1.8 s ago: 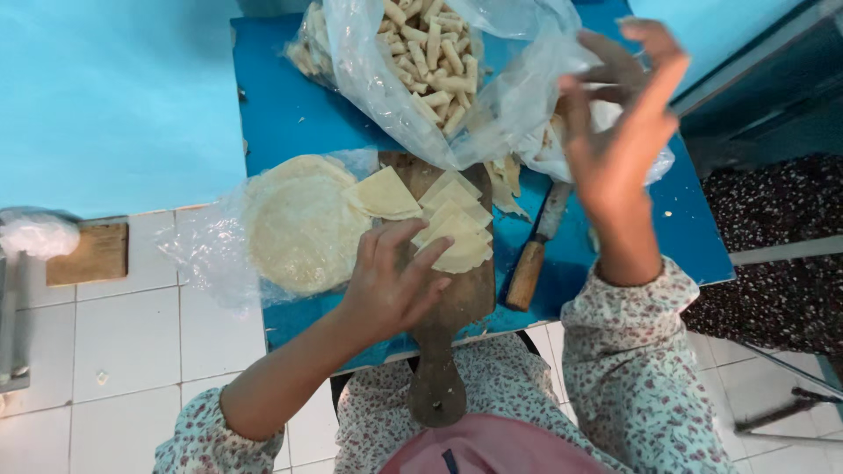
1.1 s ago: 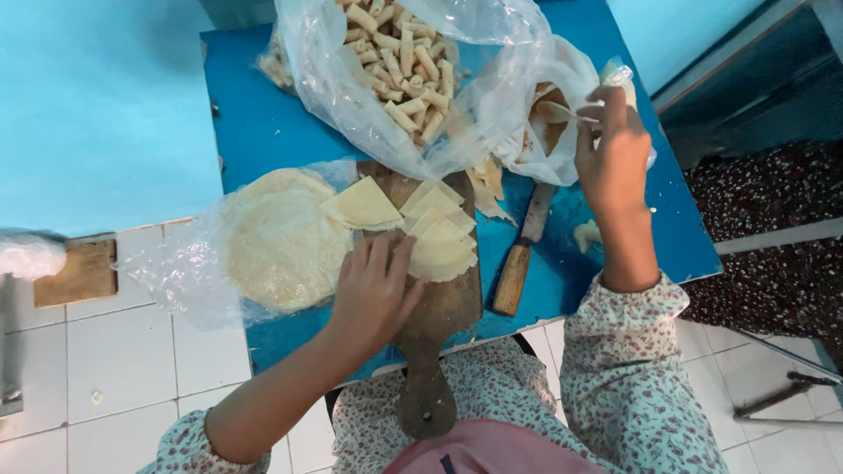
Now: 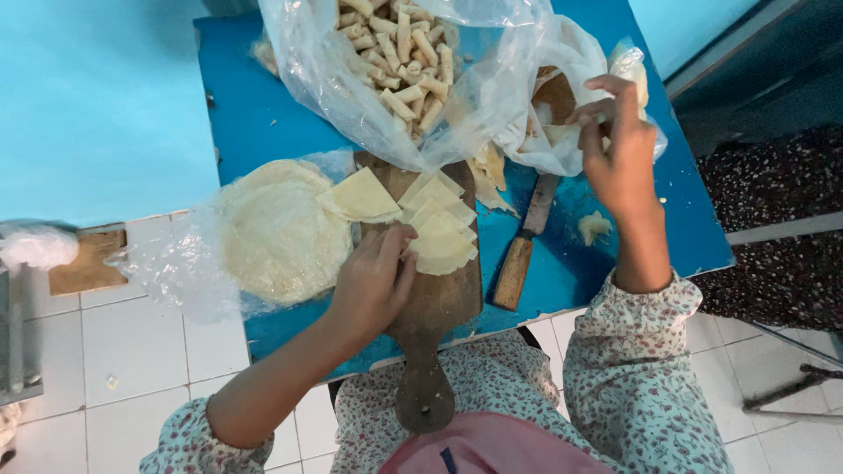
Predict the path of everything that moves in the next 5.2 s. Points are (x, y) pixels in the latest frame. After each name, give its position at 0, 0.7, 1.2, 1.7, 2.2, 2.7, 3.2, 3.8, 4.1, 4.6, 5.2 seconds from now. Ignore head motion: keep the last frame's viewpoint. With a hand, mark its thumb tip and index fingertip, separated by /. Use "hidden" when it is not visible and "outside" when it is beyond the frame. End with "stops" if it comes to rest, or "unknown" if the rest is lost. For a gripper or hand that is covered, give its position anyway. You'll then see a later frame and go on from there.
white plastic spoon: (566, 132) (645, 95) (510, 205) (497, 205) hidden hidden hidden hidden hidden hidden hidden
thin pastry wrapper piece: (441, 248) (441, 248) (468, 236) (466, 235) (469, 238) (456, 237) (455, 240) (460, 241) (462, 241) (459, 243) (458, 234)
left hand: (408, 259)/(408, 238) (459, 253)/(463, 224) (451, 239)/(450, 209) (454, 230)/(453, 201) (457, 256)/(471, 230) (438, 265)/(453, 236) (437, 267)/(446, 240) (443, 265)/(458, 243) (445, 255)/(455, 244) (456, 260)/(457, 245) (445, 244)/(457, 227)
right hand: (584, 120)/(594, 90) (707, 69)/(741, 47) (548, 183)/(562, 155) (552, 215)/(565, 202) (512, 231)/(530, 196) (471, 245)/(484, 222) (470, 265)/(475, 229) (481, 253)/(485, 229) (487, 250)/(487, 229) (478, 254)/(482, 228) (483, 235)/(474, 212)

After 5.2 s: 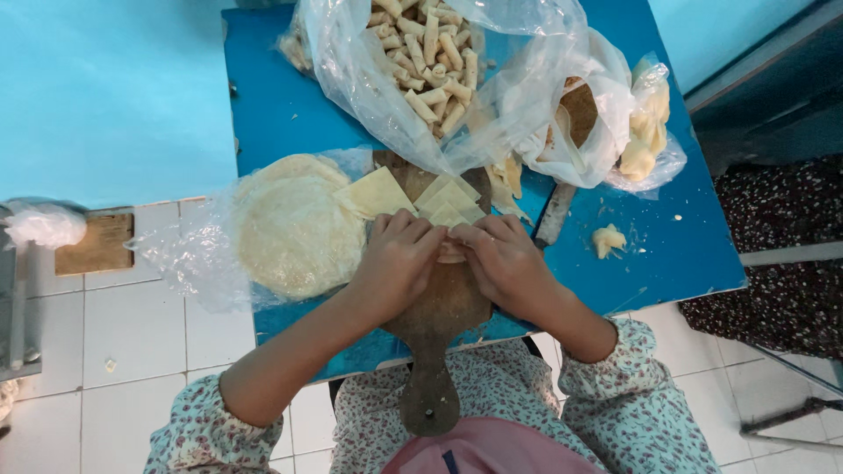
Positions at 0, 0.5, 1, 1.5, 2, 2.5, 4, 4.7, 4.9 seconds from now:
white plastic spoon: hidden hidden hidden hidden hidden hidden (610, 108) (619, 127) (621, 121)
thin pastry wrapper piece: (449, 242) (453, 244) (438, 223) (455, 231) (481, 237) hidden hidden hidden hidden
left hand: (430, 258)/(441, 242) (439, 254)/(443, 241) (429, 255)/(426, 191) (435, 270)/(436, 226) (445, 289)/(444, 247) (436, 277)/(428, 228) (455, 262)/(447, 219) (446, 252)/(432, 230) (442, 250)/(429, 226)
right hand: (465, 251)/(456, 231) (468, 253)/(469, 241) (461, 244)/(448, 220) (475, 235)/(500, 190) (481, 255)/(533, 188) (576, 147)/(606, 101) (630, 112)/(636, 84) (652, 108)/(670, 79) (684, 99)/(714, 70)

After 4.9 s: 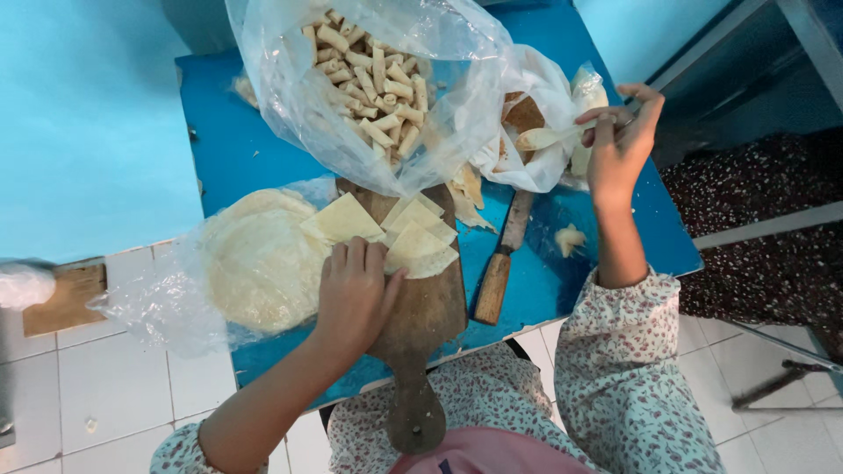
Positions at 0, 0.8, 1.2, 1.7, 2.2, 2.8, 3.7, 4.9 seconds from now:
white plastic spoon: (553, 136) (557, 134) (521, 159) (434, 236) (434, 245) (524, 184) stops
left hand: (399, 275)/(383, 253) (400, 265)/(391, 246) (393, 269)/(383, 244) (395, 261)/(382, 236) (395, 260)/(390, 240) (401, 271)/(405, 252) (400, 276)/(405, 257) (397, 268)/(400, 258)
right hand: (605, 110)/(626, 83) (609, 112)/(634, 87) (576, 131)/(595, 107) (474, 228)/(477, 214) (481, 255)/(478, 254) (448, 247)/(453, 218) (417, 272)/(424, 237) (423, 261)/(422, 238)

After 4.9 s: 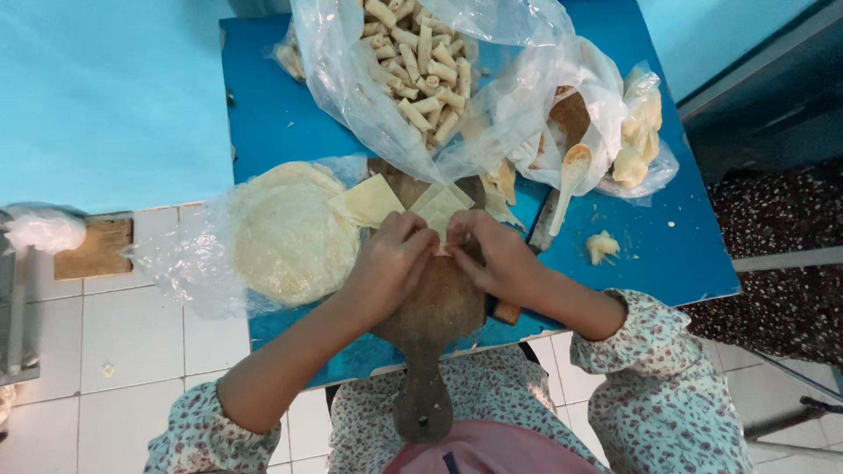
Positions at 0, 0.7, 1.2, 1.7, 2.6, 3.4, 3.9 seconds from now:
white plastic spoon: (568, 184) (568, 184) (568, 184) (568, 184) (568, 184) (575, 164) (580, 152)
thin pastry wrapper piece: (443, 245) (443, 241) (444, 232) (442, 233) (446, 225) hidden hidden
left hand: (426, 256)/(430, 245) (429, 255)/(435, 245) (426, 248)/(436, 233) (426, 243)/(433, 231) (437, 265)/(447, 238) (431, 256)/(406, 219) (432, 251)/(412, 220)
right hand: (453, 251)/(456, 227) (454, 249)/(460, 221) (453, 247)/(454, 229) (462, 248)/(448, 235) (471, 230)/(477, 190) (547, 162)/(593, 128) (587, 184)/(612, 151)

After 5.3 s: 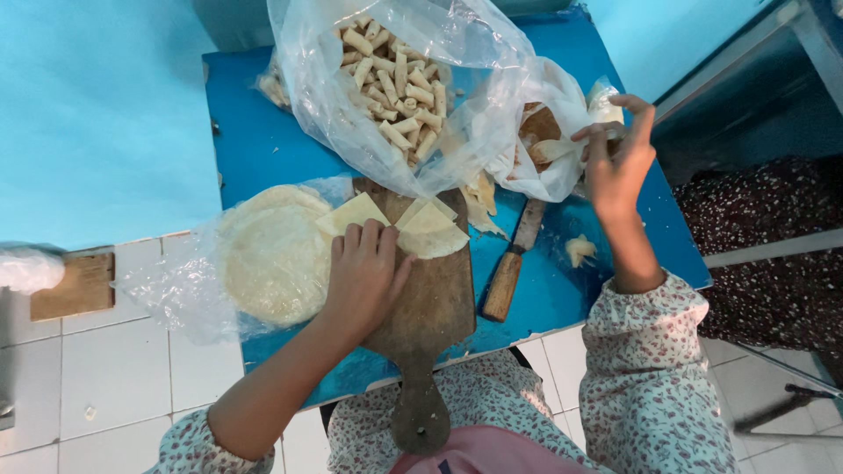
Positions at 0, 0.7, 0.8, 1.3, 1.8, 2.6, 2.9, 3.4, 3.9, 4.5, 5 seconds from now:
white plastic spoon: (564, 147) (570, 156) (571, 159) (580, 142) (468, 217) (572, 134) (550, 175) stops
left hand: (410, 262)/(393, 234) (421, 245)/(414, 235) (424, 243)/(417, 228) (421, 243)/(412, 220) (408, 236)/(406, 212) (419, 237)/(424, 211) (426, 242)/(428, 215) (424, 243)/(425, 213) (425, 256)/(428, 216) (428, 248)/(436, 217) (426, 239)/(430, 228)
right hand: (598, 122)/(615, 97) (602, 131)/(623, 106) (600, 133)/(621, 107) (629, 118)/(658, 101) (507, 195)/(516, 171) (572, 148)/(597, 127) (461, 237)/(472, 213) (443, 234)/(454, 205) (446, 252)/(439, 219) (445, 235)/(453, 197) (451, 238)/(453, 216)

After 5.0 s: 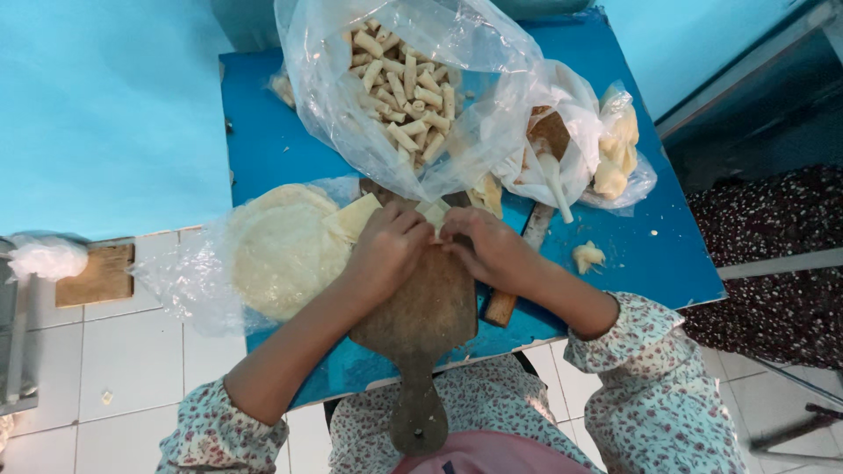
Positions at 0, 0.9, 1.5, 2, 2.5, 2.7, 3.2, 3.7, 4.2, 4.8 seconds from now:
white plastic spoon: (556, 183) (556, 183) (556, 183) (556, 183) (556, 183) (556, 183) (556, 183) (574, 148) (568, 138) (569, 150)
thin pastry wrapper piece: (436, 230) (437, 225) (438, 224) (432, 209) (456, 242) (478, 230) hidden hidden hidden hidden
left hand: (424, 246)/(428, 236) (422, 240)/(429, 229) (423, 232)/(430, 215) (422, 226)/(418, 193) (442, 258)/(449, 232) (439, 265)/(441, 232) (424, 243)/(407, 212) (427, 242)/(409, 215) (427, 245)/(410, 214) (419, 228)/(415, 217)
right hand: (450, 247)/(451, 225) (449, 240)/(450, 219) (458, 239)/(446, 221) (454, 222)/(445, 201) (467, 241)/(469, 210) (483, 241)/(523, 202) (547, 176)/(586, 135) (582, 160)/(600, 128) (589, 146)/(588, 101) (606, 132)/(608, 91)

